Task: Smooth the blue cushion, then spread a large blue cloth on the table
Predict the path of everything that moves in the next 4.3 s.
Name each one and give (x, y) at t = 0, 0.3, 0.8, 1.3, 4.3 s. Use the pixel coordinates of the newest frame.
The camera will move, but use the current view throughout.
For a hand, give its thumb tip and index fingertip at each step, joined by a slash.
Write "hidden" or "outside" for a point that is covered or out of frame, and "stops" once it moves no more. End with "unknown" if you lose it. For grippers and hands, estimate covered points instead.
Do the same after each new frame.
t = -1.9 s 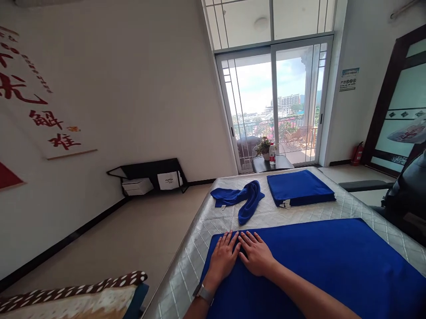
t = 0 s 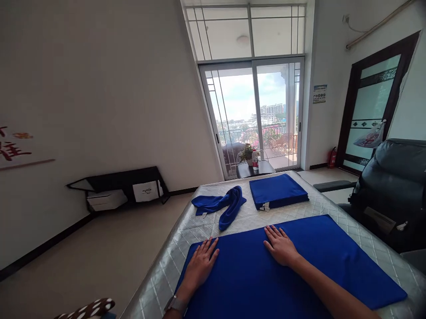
right hand: (264, 241)/(264, 228) (267, 238)/(268, 226) (274, 237)/(275, 224) (293, 232)/(295, 220) (209, 260)/(213, 242)

